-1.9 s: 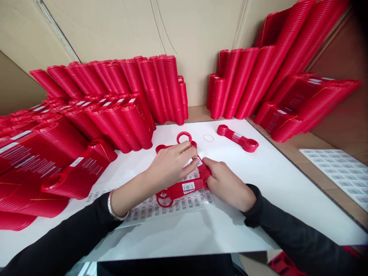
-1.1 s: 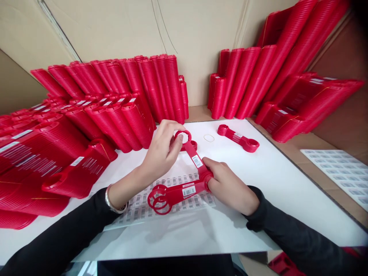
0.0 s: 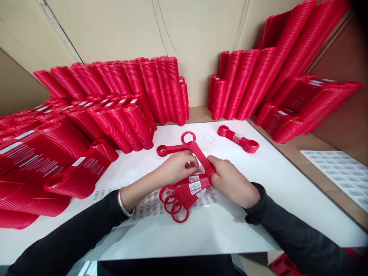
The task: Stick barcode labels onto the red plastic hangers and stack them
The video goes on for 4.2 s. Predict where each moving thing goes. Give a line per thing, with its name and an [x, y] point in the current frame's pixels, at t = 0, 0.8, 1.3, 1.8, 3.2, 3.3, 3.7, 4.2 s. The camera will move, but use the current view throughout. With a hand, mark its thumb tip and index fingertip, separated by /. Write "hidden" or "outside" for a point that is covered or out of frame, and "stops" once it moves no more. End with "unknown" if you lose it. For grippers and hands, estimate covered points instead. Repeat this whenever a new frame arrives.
fanned bunch of red plastic hangers: [193, 182] [189, 189] [188, 188] [187, 189] [197, 172] [198, 172] [217, 153] [220, 176]
left hand: [201, 170]/[197, 172] [197, 164]/[193, 168] [197, 162]/[193, 165] [199, 156]/[188, 147] [201, 204]/[194, 204] [202, 200]/[191, 201] [172, 178]/[175, 162] [173, 182]/[179, 164]
right hand: [215, 173]/[209, 172] [211, 179]/[204, 178] [211, 179]/[203, 178] [210, 180]/[202, 178] [217, 179]/[210, 176] [217, 177]/[209, 174] [233, 159]/[221, 151] [225, 180]/[208, 174]

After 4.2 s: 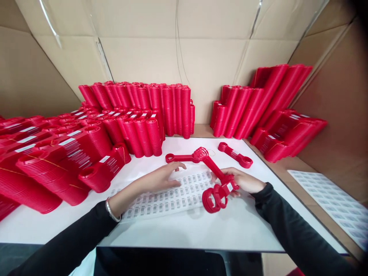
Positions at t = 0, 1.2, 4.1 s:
fanned bunch of red plastic hangers: [220, 182] [222, 193] hidden
white sheet of barcode labels: [167, 195] [168, 194] [179, 176]
left hand: [181, 184]/[186, 170] [203, 173]/[199, 173] [181, 167]/[180, 169]
right hand: [224, 186]/[209, 181] [218, 182]/[204, 174] unknown

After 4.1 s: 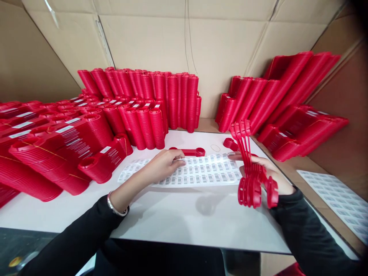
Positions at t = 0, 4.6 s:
white sheet of barcode labels: [184, 171] [209, 157]
left hand: [185, 162]/[184, 164] [168, 156]/[165, 157]

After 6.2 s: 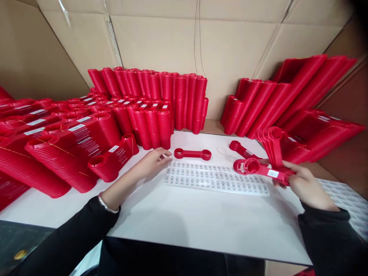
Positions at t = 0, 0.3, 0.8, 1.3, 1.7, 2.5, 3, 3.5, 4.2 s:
fanned bunch of red plastic hangers: [269, 163] [190, 185] [185, 182] [182, 183] [185, 186] [185, 188] [186, 188] [187, 190] [188, 184]
left hand: [173, 159]/[173, 159] [171, 162]/[175, 162] [171, 167]/[173, 164] [180, 162]/[178, 164] [191, 169]/[189, 170] [194, 171]/[191, 173] [192, 169]/[191, 172] [193, 167]/[188, 168] [181, 152]/[182, 144]
right hand: [279, 178]/[262, 166] [210, 184]/[200, 185] [198, 184]/[193, 186] [198, 182]/[192, 185] [205, 185]/[195, 184] [204, 185]/[193, 183] [203, 184]/[196, 185] [206, 188]/[200, 188] [209, 189]/[196, 185]

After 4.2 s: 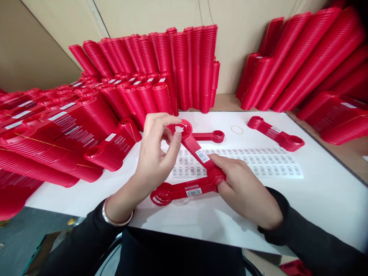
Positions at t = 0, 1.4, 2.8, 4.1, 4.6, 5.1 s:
fanned bunch of red plastic hangers: [194, 175] [202, 163] [194, 172] [195, 175] [197, 166] [198, 164]
left hand: [182, 135]/[183, 125] [180, 143]/[182, 148] [202, 155]/[198, 159] [199, 144]/[190, 125] [178, 137]/[182, 132] [176, 141]/[185, 136]
right hand: [221, 179]/[205, 175] [227, 167]/[206, 150] [215, 170]/[203, 167] [221, 181]/[200, 168] [222, 172]/[207, 165] [224, 170]/[207, 159]

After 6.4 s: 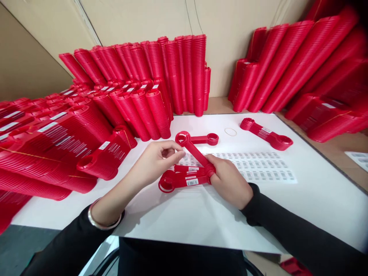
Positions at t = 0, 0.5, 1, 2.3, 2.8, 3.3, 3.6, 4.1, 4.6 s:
fanned bunch of red plastic hangers: [191, 170] [188, 176] [190, 176] [193, 170] [194, 170] [190, 176] [191, 178] [192, 178] [193, 186]
left hand: [186, 154]/[185, 158] [195, 155]/[194, 160] [196, 157]/[194, 162] [184, 151]/[187, 150] [189, 155]/[189, 159] [199, 155]/[198, 160] [200, 157]/[196, 160] [201, 158]/[196, 130] [183, 153]/[181, 147]
right hand: [212, 171]/[202, 169] [210, 174]/[198, 170] [210, 175]/[198, 169] [218, 173]/[205, 167] [214, 170]/[207, 170] [211, 175]/[202, 172] [213, 177]/[203, 172] [217, 181]/[203, 171] [212, 181]/[202, 177]

